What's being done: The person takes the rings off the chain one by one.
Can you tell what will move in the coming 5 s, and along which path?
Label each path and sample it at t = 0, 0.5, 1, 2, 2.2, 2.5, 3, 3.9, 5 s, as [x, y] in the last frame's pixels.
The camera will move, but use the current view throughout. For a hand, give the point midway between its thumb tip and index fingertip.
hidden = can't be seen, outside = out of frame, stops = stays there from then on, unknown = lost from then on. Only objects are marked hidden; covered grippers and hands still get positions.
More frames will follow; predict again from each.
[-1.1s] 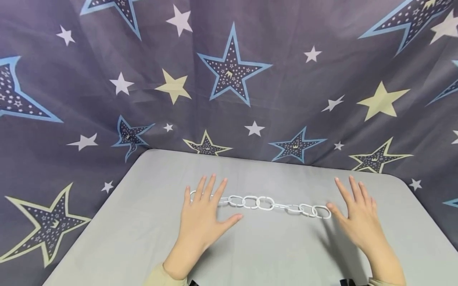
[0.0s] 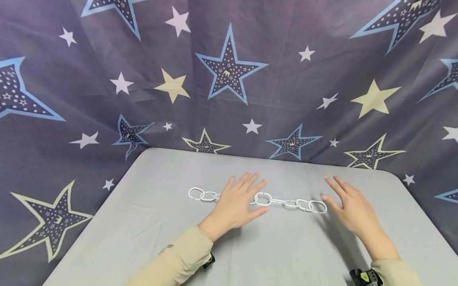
white plastic ring chain: [218, 197] [218, 197] [218, 197] [218, 197] [218, 197] [218, 197] [246, 195] [250, 194] [252, 192]
white plastic C-ring: [318, 207] [318, 207] [318, 207] [318, 207] [318, 207] [317, 207] [318, 206] [319, 201] [315, 197]
left hand: [263, 192] [277, 195] [287, 193] [293, 196] [296, 195] [299, 196] [300, 200] [297, 198] [291, 194]
right hand: [318, 185] [317, 188] [313, 191] [310, 200] [309, 200] [308, 200] [308, 201] [311, 196] [307, 197]

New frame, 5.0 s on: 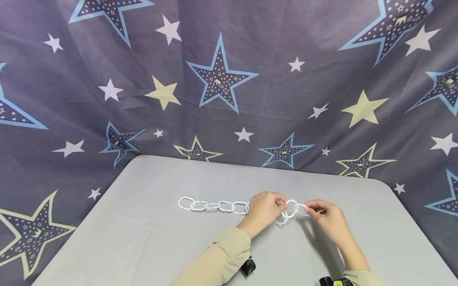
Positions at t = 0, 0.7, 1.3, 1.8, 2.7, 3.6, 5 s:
white plastic ring chain: [236, 207] [232, 206] [230, 204] stops
white plastic C-ring: [306, 207] [300, 206] [293, 205] [293, 205] [298, 204] [311, 201] [303, 196]
white plastic C-ring: [290, 209] [283, 208] stops
left hand: [283, 203] [276, 202] [275, 201] stops
right hand: [299, 206] [290, 204] [287, 203] [289, 203] [295, 200] [308, 197] [297, 190]

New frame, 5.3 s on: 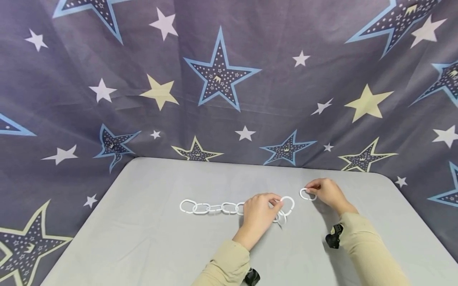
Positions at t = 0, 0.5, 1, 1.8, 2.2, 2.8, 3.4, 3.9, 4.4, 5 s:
white plastic ring chain: [236, 208] [236, 208] [236, 208] [236, 208] [235, 208] [235, 208] [234, 208] [231, 208] [228, 208] [226, 208]
white plastic C-ring: [286, 206] [284, 204] [285, 205] [282, 203] [280, 202] [281, 200] [279, 200] [275, 203] [271, 205] [270, 205]
left hand: [277, 199] [275, 198] [276, 198] [273, 196] [271, 196] [272, 195] [271, 194] [268, 195] [265, 196] [263, 198]
right hand: [300, 189] [301, 187] [300, 191] [285, 209] [282, 212] [278, 215] stops

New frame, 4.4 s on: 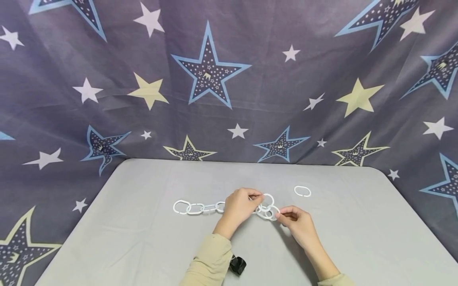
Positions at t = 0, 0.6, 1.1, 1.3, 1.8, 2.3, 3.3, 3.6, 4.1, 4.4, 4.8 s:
white plastic ring chain: [222, 207] [220, 207] [219, 207] [216, 207] [215, 208] [236, 210] [256, 207] [258, 207] [254, 207] [244, 207] [237, 208]
white plastic C-ring: [266, 203] [264, 203] [262, 202] [260, 201] [258, 192] [262, 188] [278, 188] stops
left hand: [259, 195] [258, 196] [255, 195] [253, 194] [252, 189] [255, 184] [274, 183] [275, 184] [273, 183] [271, 184] [266, 190]

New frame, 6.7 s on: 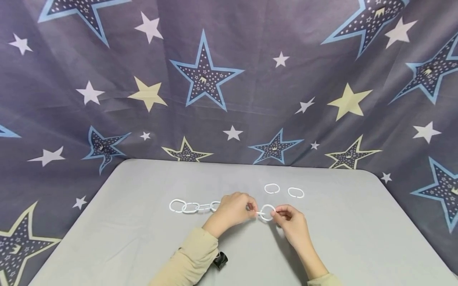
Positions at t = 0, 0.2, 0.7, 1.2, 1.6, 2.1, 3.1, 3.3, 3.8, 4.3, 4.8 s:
white plastic ring chain: [214, 207] [213, 206] [212, 207] [210, 207] [207, 208] [208, 207] [204, 208] stops
white plastic C-ring: [268, 212] [266, 213] [267, 210] [264, 206] [265, 206] [264, 206] [262, 211] [262, 211] [263, 212] [268, 208] [285, 199]
left hand: [253, 214] [251, 213] [249, 211] [247, 209] [244, 210] [247, 208] [243, 204] stops
right hand: [268, 212] [266, 212] [267, 208] [264, 204] [264, 202] [264, 203] [261, 206] [261, 207] [262, 208] [269, 204] [286, 198]

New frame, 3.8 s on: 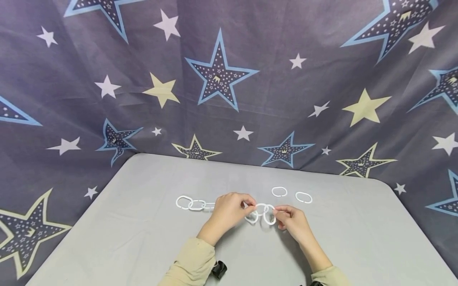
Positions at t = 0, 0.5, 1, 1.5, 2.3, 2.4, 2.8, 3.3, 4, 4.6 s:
white plastic C-ring: [270, 214] [276, 211] [293, 203] [305, 205] [307, 207] [307, 208] stops
right hand: [269, 210] [276, 207] [294, 202] [306, 202] [309, 209] [309, 210] [308, 214] [305, 210] [282, 206] [265, 208]

